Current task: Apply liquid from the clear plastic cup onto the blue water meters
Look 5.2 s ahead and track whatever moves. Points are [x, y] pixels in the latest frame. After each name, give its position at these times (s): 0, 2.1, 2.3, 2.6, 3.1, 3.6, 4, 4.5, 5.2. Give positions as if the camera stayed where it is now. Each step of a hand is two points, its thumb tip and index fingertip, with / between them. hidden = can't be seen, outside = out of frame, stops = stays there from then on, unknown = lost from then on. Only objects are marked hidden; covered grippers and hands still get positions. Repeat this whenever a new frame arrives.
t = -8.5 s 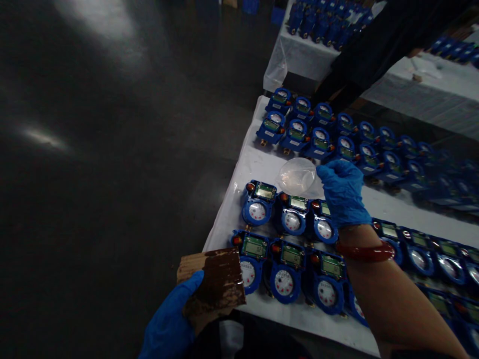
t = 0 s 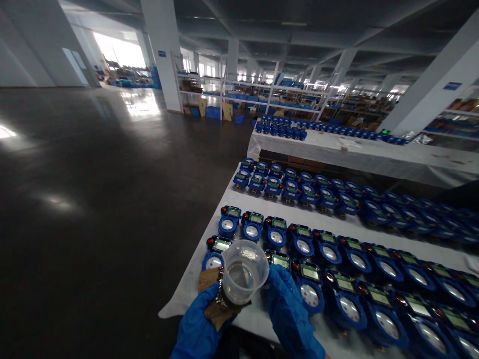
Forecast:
clear plastic measuring cup: [244, 272] hidden [288, 236] [274, 234] [250, 231] [243, 232] [240, 232] stops
stained brown cardboard piece: [219, 297] [221, 303] [218, 303] [213, 305] [209, 304] [206, 300] stops
left hand: [230, 310]/[220, 287] [218, 326]/[209, 299] [219, 326]/[207, 301] [216, 328]/[205, 303] [209, 327]/[199, 302] [208, 324]/[197, 302] [207, 323]/[196, 301] stops

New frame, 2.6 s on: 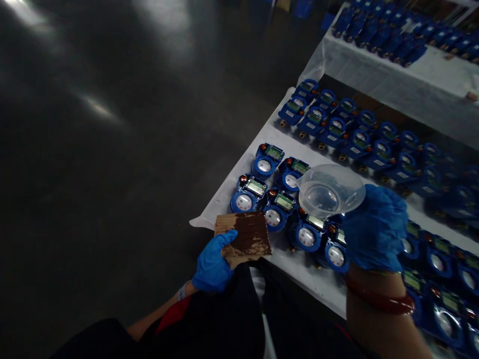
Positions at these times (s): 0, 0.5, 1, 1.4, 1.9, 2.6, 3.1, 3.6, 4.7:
clear plastic measuring cup: [336, 195] [306, 183] [293, 180] [287, 180] [283, 179] [282, 177] stops
stained brown cardboard piece: [242, 238] [237, 235] [234, 231] [234, 230] stops
left hand: [244, 257]/[234, 234] [237, 253]/[228, 230] [236, 250]/[226, 229] [235, 249]/[225, 228] [233, 247]/[225, 227] stops

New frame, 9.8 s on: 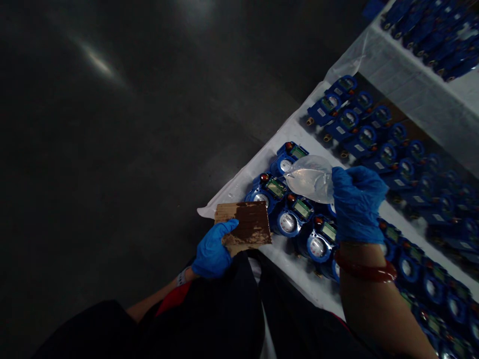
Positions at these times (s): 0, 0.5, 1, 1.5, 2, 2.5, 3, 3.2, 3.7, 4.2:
clear plastic measuring cup: [311, 178] [308, 181] [306, 183] [307, 185] [308, 188] [312, 193] [316, 197] [317, 198] [320, 199] [324, 195]
stained brown cardboard piece: [242, 226] [242, 228] [243, 228] [244, 229] [246, 231] [247, 232] [251, 235] [252, 235] stops
left hand: [243, 245]/[235, 223] [242, 249]/[233, 224] [244, 250]/[233, 225] [244, 250]/[235, 225] [248, 253]/[237, 226] [246, 252]/[239, 229] [250, 255]/[242, 231] [252, 256]/[244, 231] [253, 256]/[244, 229] [254, 254]/[247, 228]
right hand: [334, 168]/[339, 182] [331, 171]/[335, 185] [328, 174]/[331, 188] [327, 176]/[333, 189] [328, 179]/[333, 193] [335, 184]/[339, 198] [339, 188]/[343, 202] [340, 190]/[344, 204] [343, 189]/[348, 205] [346, 189]/[353, 203]

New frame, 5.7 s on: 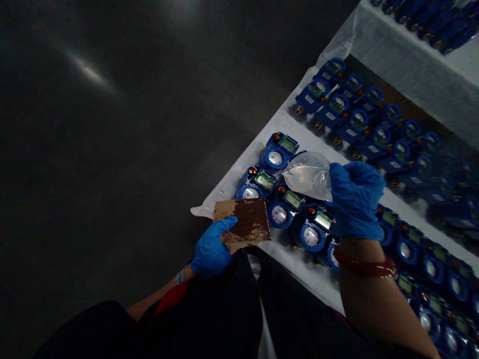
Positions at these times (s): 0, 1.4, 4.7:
clear plastic measuring cup: [309, 176] [310, 166] [328, 297]
stained brown cardboard piece: [242, 223] [241, 223] [264, 278]
left hand: [243, 243]/[234, 220] [242, 241]/[234, 219] [280, 286]/[268, 264]
right hand: [332, 165]/[336, 178] [333, 154]/[340, 168] [379, 309]/[351, 298]

